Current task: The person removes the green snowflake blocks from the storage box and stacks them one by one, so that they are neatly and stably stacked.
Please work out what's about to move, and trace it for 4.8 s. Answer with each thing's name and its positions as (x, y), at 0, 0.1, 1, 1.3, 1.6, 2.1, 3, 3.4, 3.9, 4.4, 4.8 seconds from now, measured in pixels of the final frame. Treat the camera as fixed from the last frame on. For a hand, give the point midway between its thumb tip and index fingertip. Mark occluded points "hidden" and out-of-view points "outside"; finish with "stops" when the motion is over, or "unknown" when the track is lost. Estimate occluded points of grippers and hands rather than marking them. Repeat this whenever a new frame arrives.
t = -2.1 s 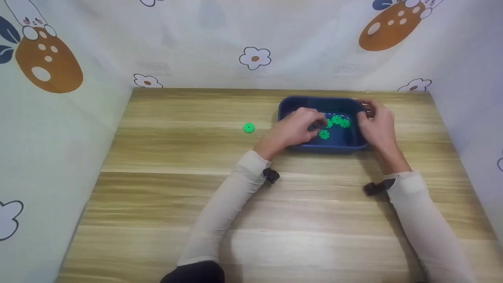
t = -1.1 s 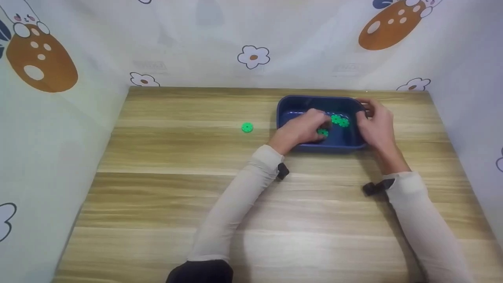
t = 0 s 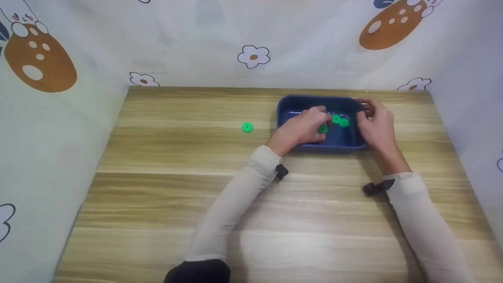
green snowflake block: (323, 129) (322, 128) (313, 124) (312, 119) (303, 117) (289, 114) (261, 113) (252, 117) (246, 121) (247, 126) (246, 127)
left hand: (324, 134) (324, 134) (315, 129) (315, 124) (307, 122) (293, 118) (264, 118) (254, 121) (247, 124) (247, 131) (247, 132)

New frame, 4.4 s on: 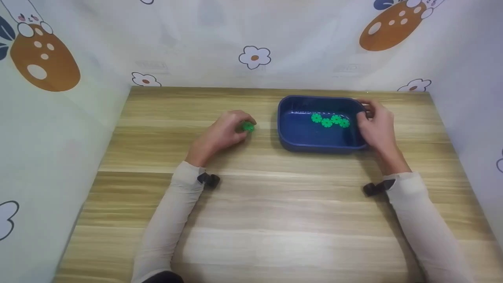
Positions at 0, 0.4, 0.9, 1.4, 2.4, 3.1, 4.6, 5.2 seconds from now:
left hand: (248, 131) (247, 132) (246, 132) (247, 132) (277, 119) (312, 117) (314, 124) (312, 117)

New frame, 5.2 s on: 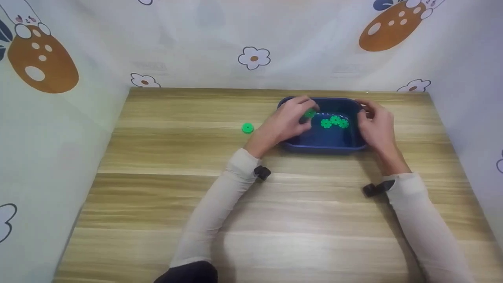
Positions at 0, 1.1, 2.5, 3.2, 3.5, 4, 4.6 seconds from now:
green snowflake block: (310, 113) (274, 109) (246, 125) stops
left hand: (311, 118) (277, 113) (249, 128) stops

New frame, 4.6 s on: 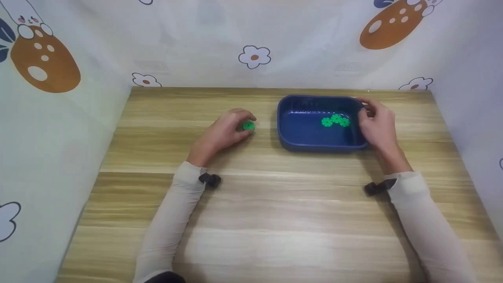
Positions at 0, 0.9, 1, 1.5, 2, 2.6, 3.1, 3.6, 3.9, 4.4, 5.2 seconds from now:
left hand: (251, 128) (286, 115) (292, 114) (315, 119) (327, 130) (327, 129) (322, 130) (323, 129) (323, 131) (321, 130) (319, 123)

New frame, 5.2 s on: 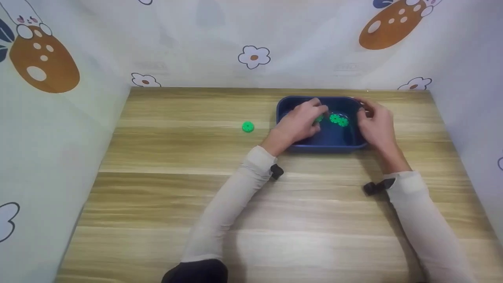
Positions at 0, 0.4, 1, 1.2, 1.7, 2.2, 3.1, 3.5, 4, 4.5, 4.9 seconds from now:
green snowflake block: (319, 119) (307, 118) (292, 113) (284, 111) (267, 108) (252, 114) (246, 123) stops
left hand: (319, 123) (311, 124) (295, 118) (286, 116) (269, 113) (253, 117) (249, 126) stops

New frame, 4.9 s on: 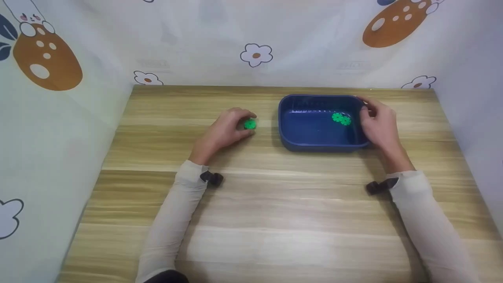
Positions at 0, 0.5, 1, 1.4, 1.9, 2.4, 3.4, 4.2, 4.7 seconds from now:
left hand: (252, 127) (252, 127) (253, 128) (256, 124) (265, 118) (283, 113) (327, 117) (334, 124) (338, 126)

